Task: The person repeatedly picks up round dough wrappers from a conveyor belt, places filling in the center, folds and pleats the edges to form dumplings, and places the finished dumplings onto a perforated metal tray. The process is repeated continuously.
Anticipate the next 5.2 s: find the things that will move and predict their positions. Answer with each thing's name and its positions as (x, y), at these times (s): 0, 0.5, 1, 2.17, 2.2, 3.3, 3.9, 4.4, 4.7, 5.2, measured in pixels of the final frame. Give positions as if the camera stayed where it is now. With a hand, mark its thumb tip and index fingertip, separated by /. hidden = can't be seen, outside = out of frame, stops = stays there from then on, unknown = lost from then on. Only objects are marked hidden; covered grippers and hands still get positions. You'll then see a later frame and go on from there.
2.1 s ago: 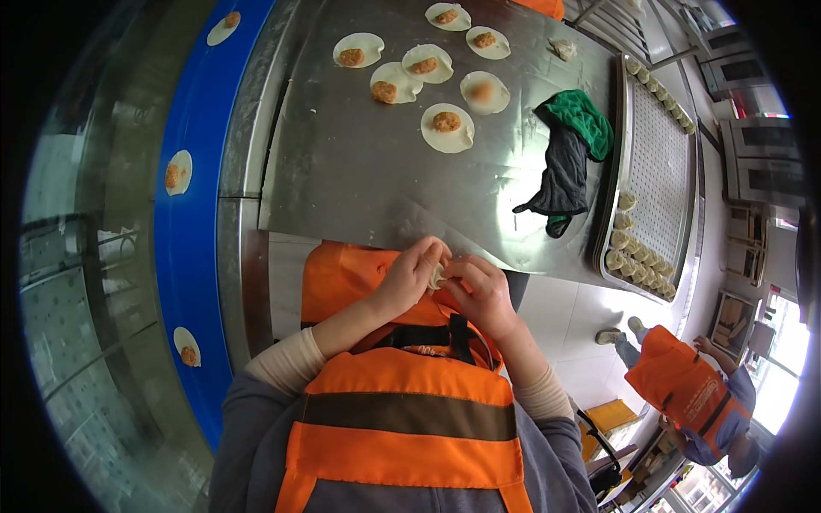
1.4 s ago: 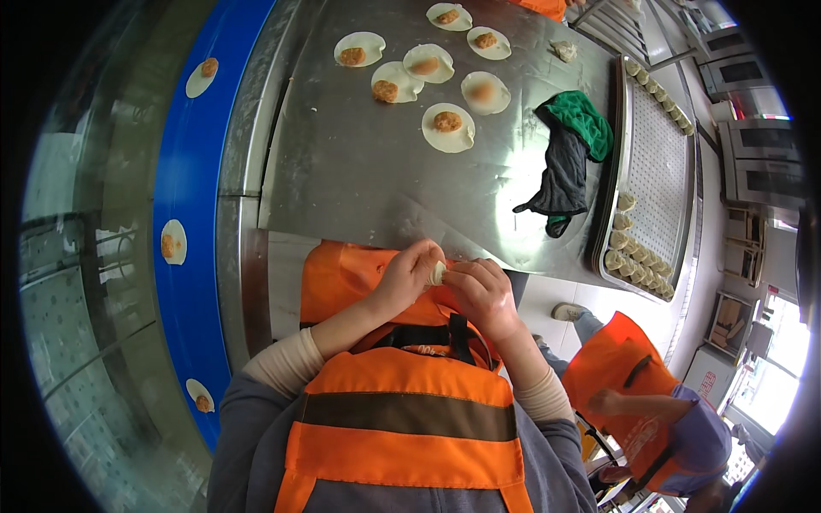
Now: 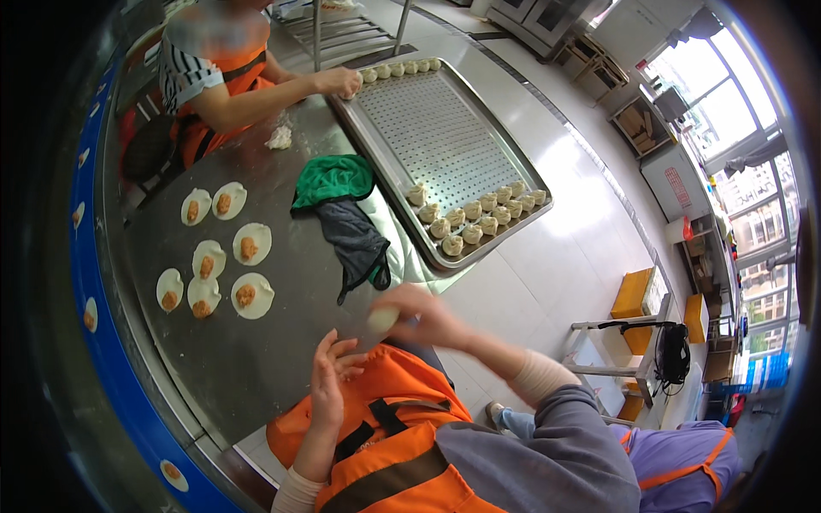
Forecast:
pleated dumpling: (382, 319) (534, 185) hidden hidden hidden hidden hidden hidden hidden hidden
dough wrapper with filling: (251, 295) (251, 295) (251, 295) (273, 291) (273, 295) (274, 422) (285, 426) (284, 432) (283, 436) (281, 442)
dough wrapper with filling: hidden hidden hidden (62, 253) (62, 253) (139, 393) (216, 365) (245, 361) stops
left hand: (316, 360)/(333, 336) (252, 376)/(269, 366) (235, 330)/(227, 319) (276, 294)/(262, 283) (278, 297)/(266, 287) (269, 420)/(277, 401) (297, 423)/(287, 405) (289, 423)/(286, 414) (293, 428)/(288, 418) (283, 441)/(282, 423)
right hand: (399, 320)/(386, 297) (533, 186)/(531, 175) (535, 182)/(534, 164) (373, 277)/(358, 268) (368, 282)/(353, 275) (135, 376)/(133, 367) (227, 346)/(226, 342) outside outside (206, 398)/(195, 399)

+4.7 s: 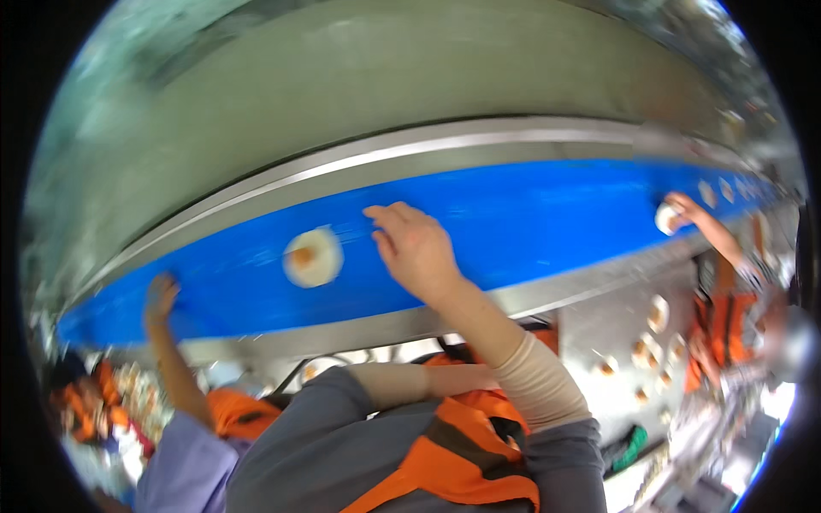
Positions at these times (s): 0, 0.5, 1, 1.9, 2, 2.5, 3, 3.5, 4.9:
dough wrapper with filling: (541, 374) (541, 374) (551, 354) (549, 349) (548, 348) (551, 357) (535, 374) (545, 368) (554, 370)
dough wrapper with filling: hidden (707, 191) (707, 191) (669, 185) (663, 187) (636, 195) (624, 312) (620, 326) (620, 326)
dough wrapper with filling: hidden (742, 180) (742, 180) (742, 180) (742, 180) (742, 180) (742, 180) (742, 180) (688, 304)
left hand: (538, 380)/(543, 373) (542, 375)/(547, 372) (557, 344)/(552, 348) (552, 342)/(546, 338) (552, 343)/(546, 337) (558, 354)/(557, 352) (540, 374)/(541, 368) (551, 367)/(550, 360) (557, 375)/(560, 360)
right hand: (387, 232)/(378, 210) (615, 335)/(619, 320) (685, 217)/(689, 213) (656, 192)/(659, 185) (656, 193)/(659, 185) (638, 206)/(635, 206) (616, 330)/(618, 328) (670, 226)/(668, 223) (692, 296)/(691, 300)

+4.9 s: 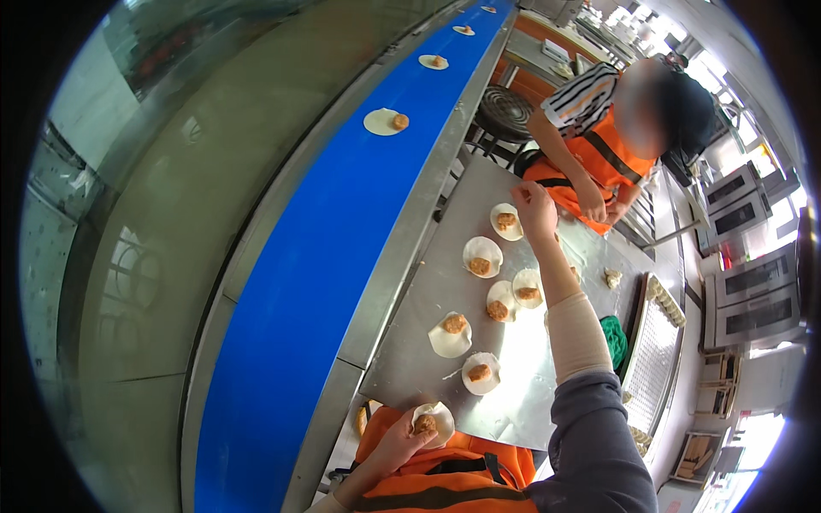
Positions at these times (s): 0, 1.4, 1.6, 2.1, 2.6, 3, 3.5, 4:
dough wrapper with filling: (432, 425) (414, 419) (412, 419) (412, 426) (395, 437) (428, 440) (464, 456) (478, 463)
round dough wrapper: (385, 122) (385, 122) (385, 122) (385, 122) (340, 338) (419, 382) stops
lump of orange filling: (400, 122) (350, 215) (359, 211) (303, 282) (331, 348) (416, 390) stops
left hand: (435, 431)/(432, 409) (408, 416)/(415, 404) (408, 417)/(415, 405) (407, 424)/(415, 411) (392, 434)/(397, 420) (427, 444)/(428, 424) (467, 451)/(468, 446) (478, 459)/(481, 449)
right hand: (513, 192)/(519, 192) (349, 226)/(347, 206) (352, 223)/(352, 208) (317, 264)/(319, 254) (357, 353)/(361, 347) (457, 408)/(457, 404) (481, 451)/(483, 445) (491, 453)/(493, 447)

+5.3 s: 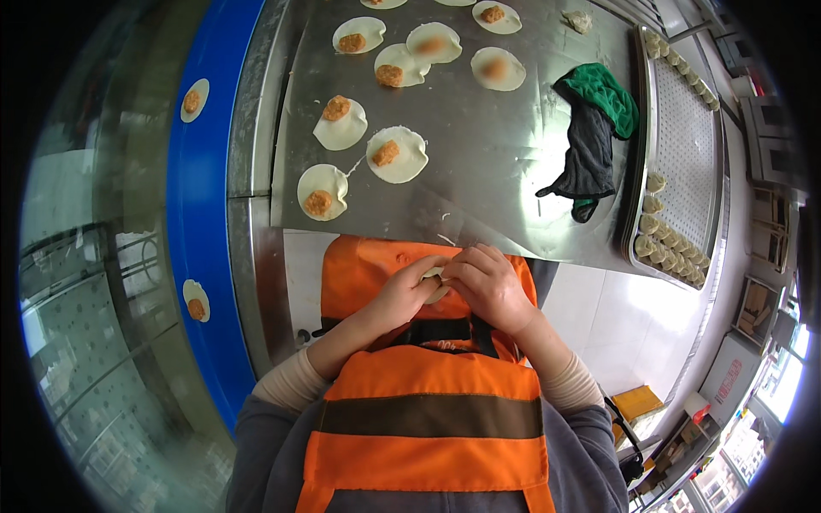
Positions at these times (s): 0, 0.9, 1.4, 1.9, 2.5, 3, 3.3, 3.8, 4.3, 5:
dough wrapper with filling: (435, 283) (441, 270) (444, 273) (444, 272) (441, 274) (440, 271) (445, 270) (449, 265) (445, 272) (544, 250)
left hand: (440, 279)/(455, 262) (438, 270)/(453, 249) (431, 252)/(455, 249) (436, 239)/(454, 253) (438, 240)/(451, 257) (434, 242)/(450, 258) (439, 241)/(452, 255) (447, 244)/(456, 263) (443, 251)/(445, 265) (473, 239)/(495, 230)
right hand: (451, 280)/(451, 271) (454, 272)/(453, 264) (459, 266)/(459, 256) (460, 271)/(456, 261) (457, 274)/(452, 269) (458, 278)/(456, 268) (461, 271)/(455, 261) (470, 282)/(463, 271) (465, 284)/(458, 271) (544, 259)/(557, 229)

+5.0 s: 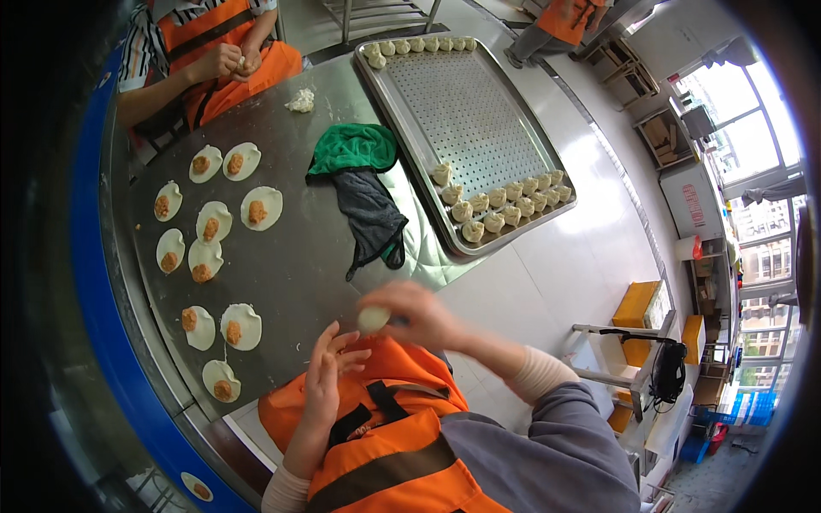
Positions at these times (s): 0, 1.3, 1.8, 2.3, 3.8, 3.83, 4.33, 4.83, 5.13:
dough wrapper with filling: (196, 486) outside outside outside (292, 390) (292, 390) (302, 396) (299, 397) (307, 396)
left hand: (314, 355)/(336, 330) outside outside outside (326, 375)/(318, 363) (325, 374)/(318, 362) (339, 376)/(336, 364) (337, 378)/(337, 364) (344, 377)/(344, 361)
right hand: (383, 323)/(368, 298) (439, 148)/(420, 132) (382, 195)/(364, 178) (364, 219)/(346, 203) (333, 364)/(327, 359) (334, 363)/(328, 358) (340, 365)/(329, 363) (337, 376)/(328, 370) (340, 375)/(332, 370)

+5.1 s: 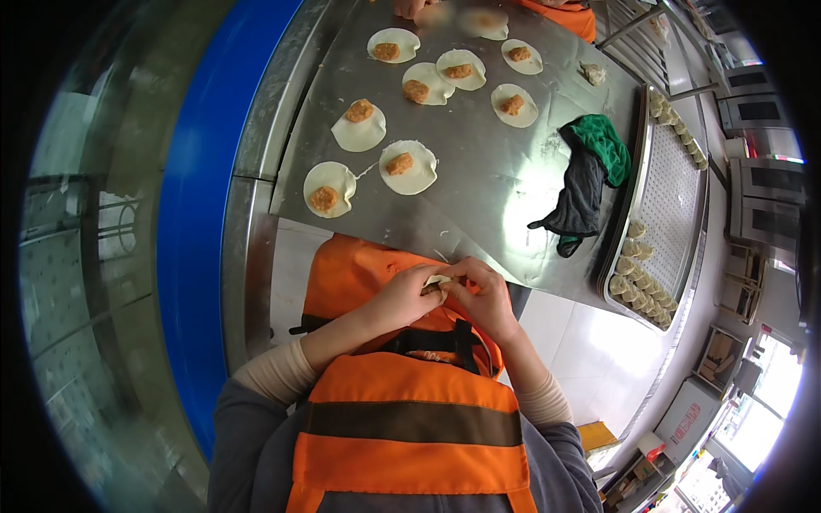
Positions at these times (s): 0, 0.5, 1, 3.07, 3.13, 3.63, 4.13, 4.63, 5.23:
dough wrapper with filling: (435, 286) (435, 282) (439, 269) (436, 288) (436, 289) (441, 283) (443, 281) (458, 281) (643, 263)
left hand: (446, 291)/(456, 278) (437, 292)/(445, 271) (432, 273)/(447, 255) (436, 261)/(444, 275) (436, 262)/(443, 276) (446, 267)/(446, 281) (442, 258)/(443, 279) (444, 238)/(477, 251) (446, 246)/(467, 259)
right hand: (446, 287)/(446, 278) (451, 289)/(452, 280) (455, 274)/(454, 265) (448, 294)/(448, 284) (449, 294)/(448, 284) (458, 296)/(454, 286) (455, 306)/(447, 290) (454, 297)/(465, 261) (633, 271)/(646, 259)

